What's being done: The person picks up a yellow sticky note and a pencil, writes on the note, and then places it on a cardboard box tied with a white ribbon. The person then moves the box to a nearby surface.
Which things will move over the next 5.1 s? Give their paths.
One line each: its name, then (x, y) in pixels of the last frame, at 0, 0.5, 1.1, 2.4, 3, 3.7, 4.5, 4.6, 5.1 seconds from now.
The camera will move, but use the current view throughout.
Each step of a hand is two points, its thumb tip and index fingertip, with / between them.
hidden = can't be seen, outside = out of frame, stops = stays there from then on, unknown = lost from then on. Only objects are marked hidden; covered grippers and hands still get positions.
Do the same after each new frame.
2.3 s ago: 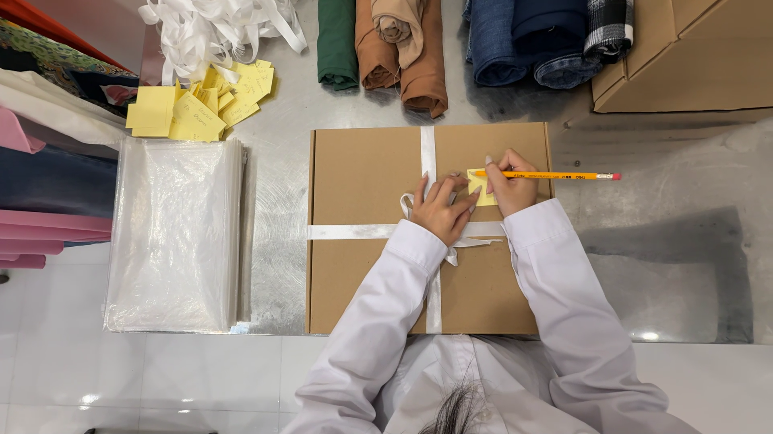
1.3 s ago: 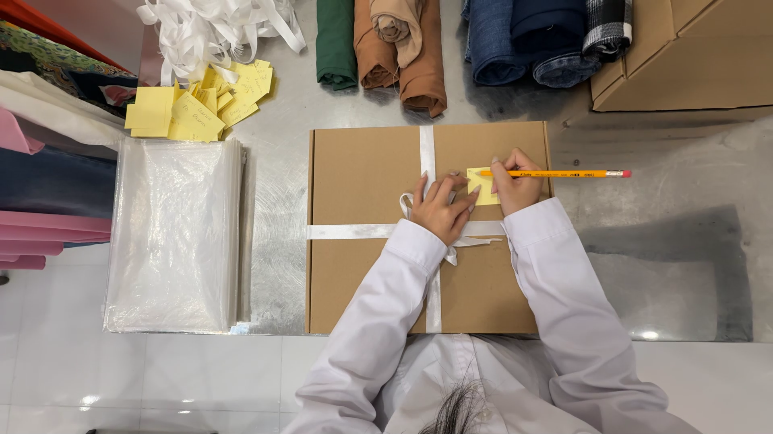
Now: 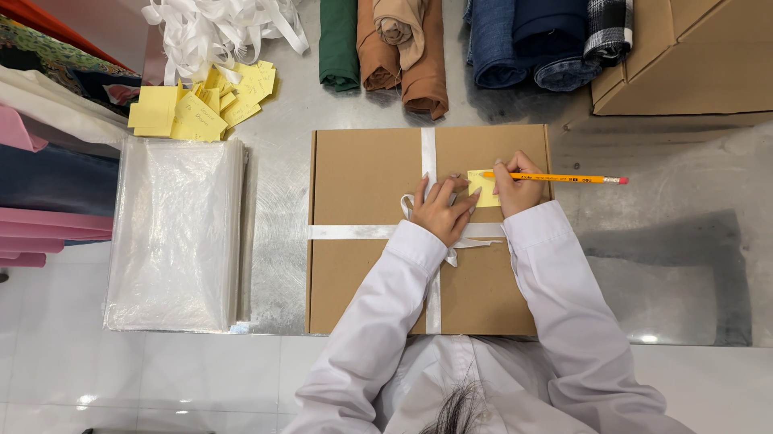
orange pencil with pink eraser: (554, 177) (568, 180) (573, 176) (571, 173) (560, 173) stops

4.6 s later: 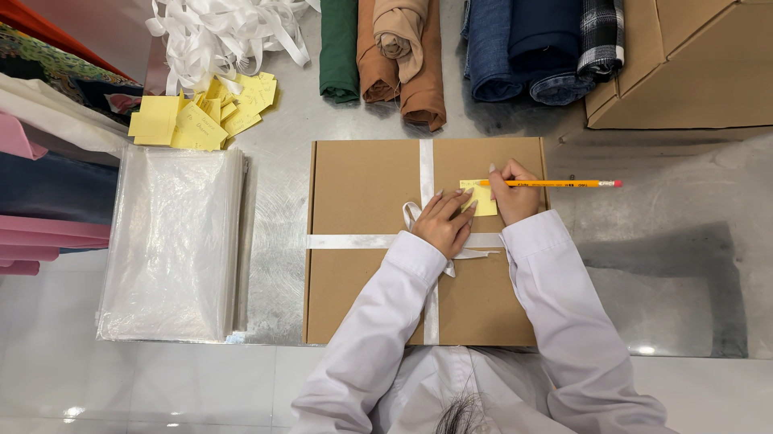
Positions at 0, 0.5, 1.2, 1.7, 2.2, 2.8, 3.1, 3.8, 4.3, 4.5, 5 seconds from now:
orange pencil with pink eraser: (550, 183) (552, 181) (554, 184) (558, 185) (559, 186) (563, 186) (565, 187) (565, 186) (576, 193) (577, 188) (538, 188)
right hand: (493, 170)/(497, 187) (497, 173)/(501, 187) (500, 173)/(503, 187) (503, 174)/(506, 189) (505, 175)/(508, 190) (508, 172)/(510, 188) (510, 173)/(512, 187) (512, 175)/(515, 187) (518, 172)/(522, 186) (514, 164)/(521, 181) (481, 177)/(486, 190)

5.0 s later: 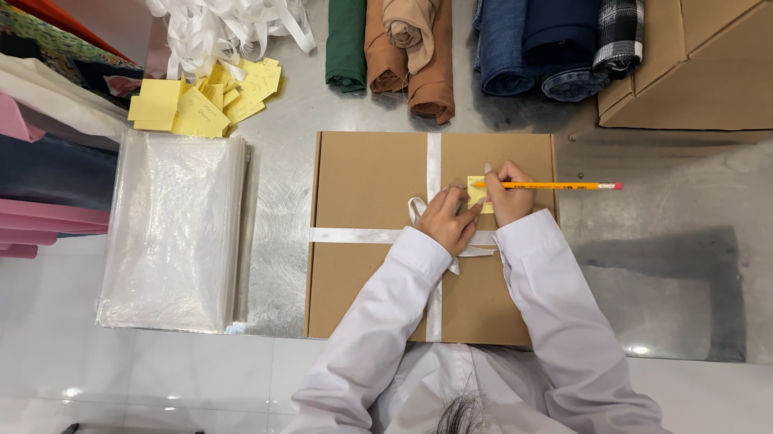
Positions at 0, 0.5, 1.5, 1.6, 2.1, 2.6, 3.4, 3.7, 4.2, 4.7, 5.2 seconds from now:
orange pencil with pink eraser: (547, 186) (542, 190) (548, 187) (552, 187) (571, 181) (558, 189) stops
right hand: (489, 173)/(494, 186) (486, 173)/(491, 187) (494, 171)/(497, 189) (496, 172)/(499, 189) (505, 170)/(516, 186) (498, 171)/(503, 188) stops

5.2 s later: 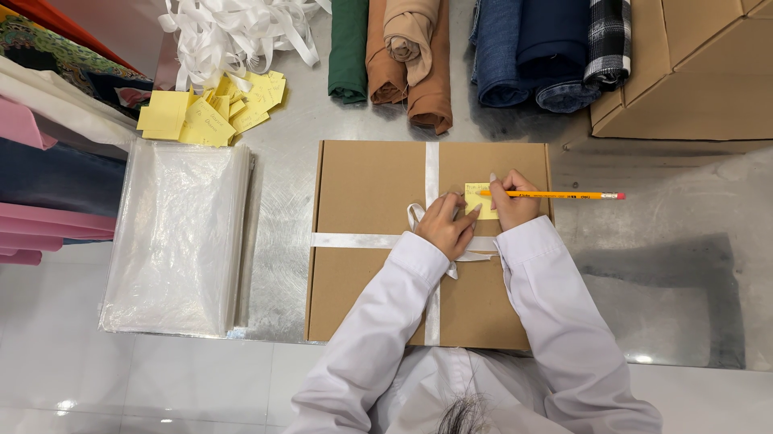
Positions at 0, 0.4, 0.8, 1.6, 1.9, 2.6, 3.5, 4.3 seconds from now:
right hand: (492, 177)/(498, 194) (493, 178)/(499, 195) (495, 180)/(499, 195) (496, 180)/(501, 194) (498, 182)/(502, 196) (502, 180)/(506, 197) (509, 178)/(515, 193) (507, 183)/(512, 198)

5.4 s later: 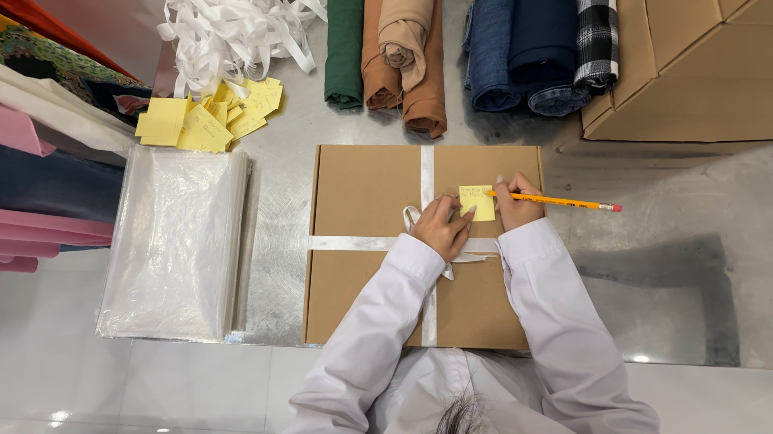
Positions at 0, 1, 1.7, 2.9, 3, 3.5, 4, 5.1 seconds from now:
orange pencil with pink eraser: (553, 200) (561, 202) (570, 213) (404, 148) (368, 130) (297, 136) (281, 140) (267, 139)
yellow sticky note: (477, 203) (477, 203) (478, 203) (331, 226) (313, 226) (248, 199) (236, 204) (475, 218)
left hand: (468, 223)/(473, 214) (469, 224)/(473, 215) (476, 214)/(462, 185) (317, 226)/(313, 223) (300, 227)/(294, 222) (233, 203)/(230, 200) (225, 206)/(222, 200) (465, 217)/(454, 188)
right hand: (501, 182)/(504, 199) (509, 185)/(512, 199) (523, 167)/(528, 181) (422, 135)/(412, 122) (400, 134)/(393, 121) (285, 148)/(292, 160) (282, 154)/(298, 156) (490, 202)/(493, 190)

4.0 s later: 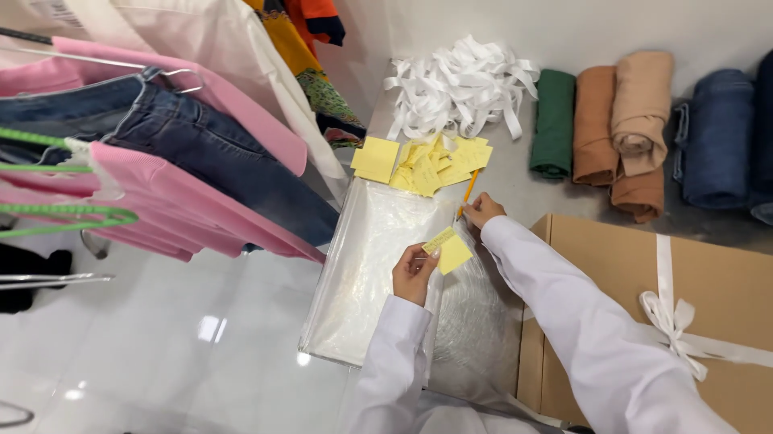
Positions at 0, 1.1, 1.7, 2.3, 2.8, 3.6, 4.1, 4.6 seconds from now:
orange pencil with pink eraser: (467, 193) (488, 196) stops
yellow sticky note: (448, 251) (713, 320) (729, 351) (731, 364) (731, 363) (736, 357) (743, 399) outside
cardboard box tied with white ribbon: (668, 338) (668, 338) (668, 338) (668, 338) (668, 338) (667, 338) (674, 356) outside
left hand: (440, 251)/(431, 243) (700, 316)/(683, 283) (668, 341)/(660, 332) (667, 333)/(658, 328) (722, 368)/(726, 348) (524, 295)/(481, 276) (561, 299)/(527, 292) outside/(742, 336)
right hand: (462, 204)/(472, 209) (747, 310)/(750, 298) (746, 334)/(749, 320) (741, 349)/(740, 341) (747, 359)/(764, 339) (756, 364)/(750, 351) (749, 403)/(727, 395) outside

